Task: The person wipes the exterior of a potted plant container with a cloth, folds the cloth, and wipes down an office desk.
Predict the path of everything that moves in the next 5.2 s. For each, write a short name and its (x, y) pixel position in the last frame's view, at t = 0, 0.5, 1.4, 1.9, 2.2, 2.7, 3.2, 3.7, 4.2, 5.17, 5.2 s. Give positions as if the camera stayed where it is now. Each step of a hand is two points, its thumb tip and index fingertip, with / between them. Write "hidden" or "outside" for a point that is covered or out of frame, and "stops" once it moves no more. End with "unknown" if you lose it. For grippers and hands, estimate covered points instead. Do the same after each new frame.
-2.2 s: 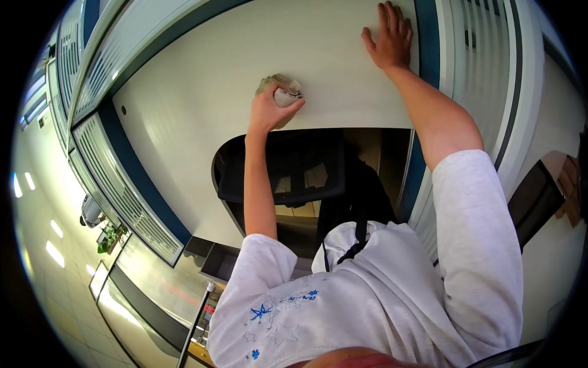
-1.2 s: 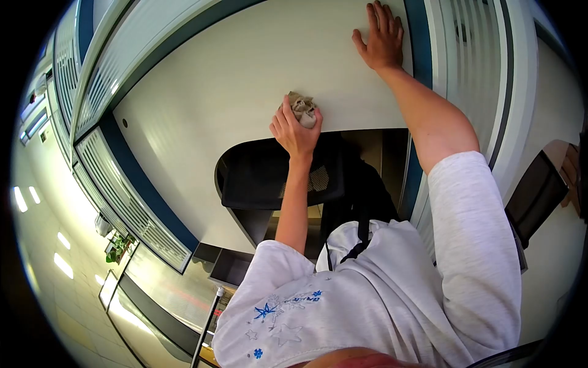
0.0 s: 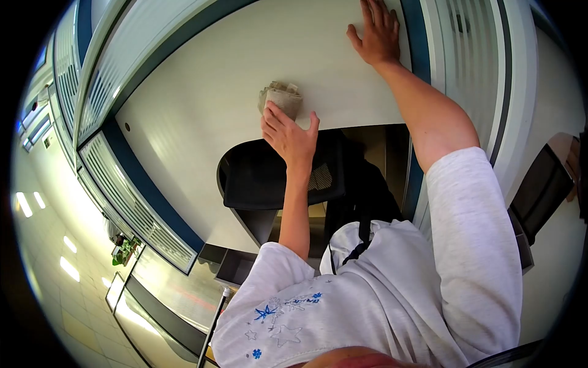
beige cleaning cloth: (281, 99) (273, 95) (257, 97) (244, 92) (265, 89) (284, 84) (287, 81) (290, 77) (284, 71) (307, 62) (306, 62)
left hand: (307, 112)/(272, 103) (284, 103)/(254, 82) (267, 98)/(230, 84) (258, 91)/(224, 84) (236, 93)/(244, 82) (260, 86)/(247, 84) (273, 88)/(262, 95) (277, 79)/(250, 80) (275, 71)/(245, 59) (313, 81)/(289, 59) (312, 81)/(289, 58)

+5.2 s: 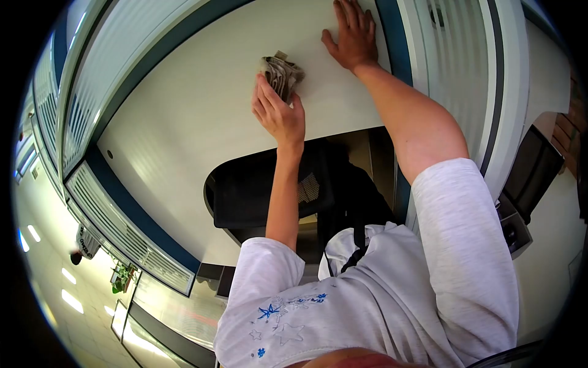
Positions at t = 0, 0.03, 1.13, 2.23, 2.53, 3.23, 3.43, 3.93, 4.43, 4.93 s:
beige cleaning cloth: (281, 75) (281, 75) (306, 87) (246, 110) (237, 104) (311, 124) (247, 69) (289, 73) (235, 34) (340, 118)
left hand: (289, 94)/(263, 74) (288, 94)/(263, 73) (312, 93)/(294, 64) (251, 107)/(236, 101) (244, 97)/(229, 97) (319, 118)/(311, 113) (258, 63)/(242, 65) (301, 70)/(282, 64) (252, 28)/(224, 28) (345, 119)/(338, 106)
right hand: (326, 32)/(340, 1) (327, 32)/(341, 1) (323, 32)/(334, 3) (320, 32)/(327, 2) (320, 31)/(327, 2) (321, 32)/(329, 3) (322, 32)/(331, 3) (323, 31)/(334, 1) stops

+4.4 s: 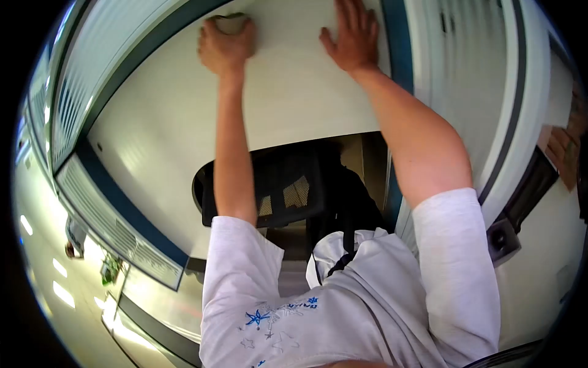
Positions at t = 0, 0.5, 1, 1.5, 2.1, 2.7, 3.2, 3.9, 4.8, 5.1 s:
beige cleaning cloth: (231, 26) (336, 121) (295, 14) (250, 138) (213, 129) (278, 139) (215, 154) (153, 166) (134, 148) (123, 150)
left hand: (249, 20)/(219, 20) (342, 122)/(336, 108) (311, 18)/(290, 5) (260, 140)/(241, 129) (222, 123)/(200, 122) (288, 137)/(275, 134) (222, 152)/(209, 153) (163, 161)/(147, 165) (136, 142)/(126, 152) (118, 147)/(117, 155)
right hand: (325, 28)/outside (325, 28)/outside (324, 29)/outside (327, 28)/outside (327, 27)/outside (324, 29)/outside (317, 28)/outside (300, 20)/outside (330, 27)/(334, 0) (340, 21)/outside

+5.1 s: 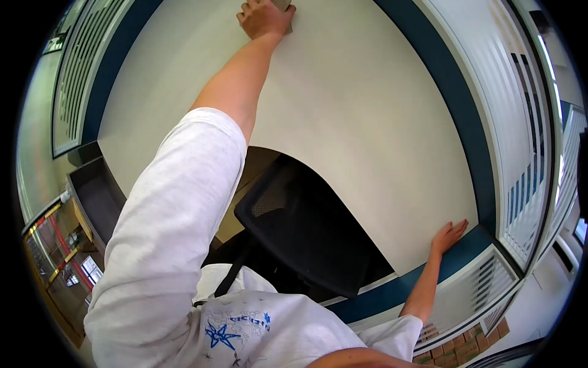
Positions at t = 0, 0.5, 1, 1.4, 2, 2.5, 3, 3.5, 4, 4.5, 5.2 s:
beige cleaning cloth: (280, 9) (278, 8) (270, 10) (267, 14) outside outside (329, 56) (332, 9) outside (379, 78) (288, 1)
left hand: (288, 1)/outside (292, 0)/outside (291, 1)/outside outside outside outside (348, 57)/(346, 38) (361, 14)/outside outside (400, 93)/(409, 60) (314, 11)/outside
right hand: (452, 220)/(465, 218) (473, 186)/(438, 169) unknown

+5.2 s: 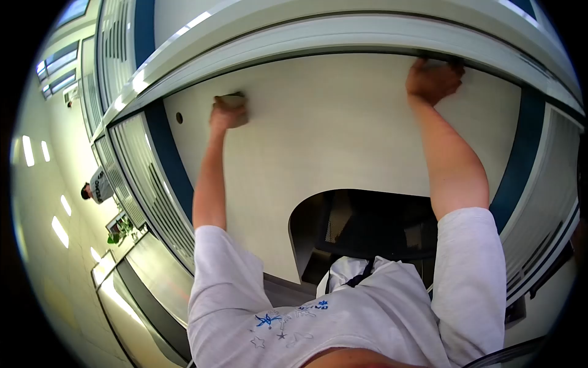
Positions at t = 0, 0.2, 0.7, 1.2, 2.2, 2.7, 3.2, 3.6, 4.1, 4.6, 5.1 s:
beige cleaning cloth: (234, 106) (227, 103) (316, 101) (392, 127) (258, 163) (264, 162) (210, 158) (210, 153) (253, 192) (227, 199) (232, 194)
left hand: (245, 108)/(218, 97) (238, 105)/(217, 93) (320, 113)/(318, 88) (385, 136)/(388, 116) (240, 212)/(230, 212) (242, 243)/(240, 251) (245, 245)/(243, 253) (240, 240)/(239, 247) stops
right hand: (422, 53)/(458, 58) (421, 53)/(459, 60) (421, 54)/(458, 61) (420, 52)/(458, 60) (422, 46)/(450, 49) (242, 192)/(228, 186) (197, 185)/(191, 179) (198, 180)/(192, 174) (235, 216)/(230, 214) (217, 222)/(214, 222) (223, 220)/(219, 216)

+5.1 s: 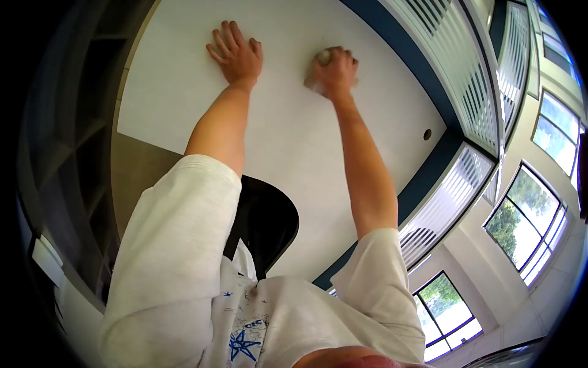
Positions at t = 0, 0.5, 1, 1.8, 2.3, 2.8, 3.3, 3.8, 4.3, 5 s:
beige cleaning cloth: (322, 70) (323, 71) (338, 53) (339, 61) (342, 58) (343, 57) (343, 59) (341, 60) (340, 63) (328, 67)
right hand: (317, 60)/(325, 52) (314, 55)/(317, 46) (327, 35)/(329, 27) (323, 39)/(329, 28) (324, 36)/(336, 27) (324, 33)/(333, 24) (320, 32)/(323, 26) (320, 31)/(321, 25) (318, 36)/(317, 32) (316, 44)/(334, 36)

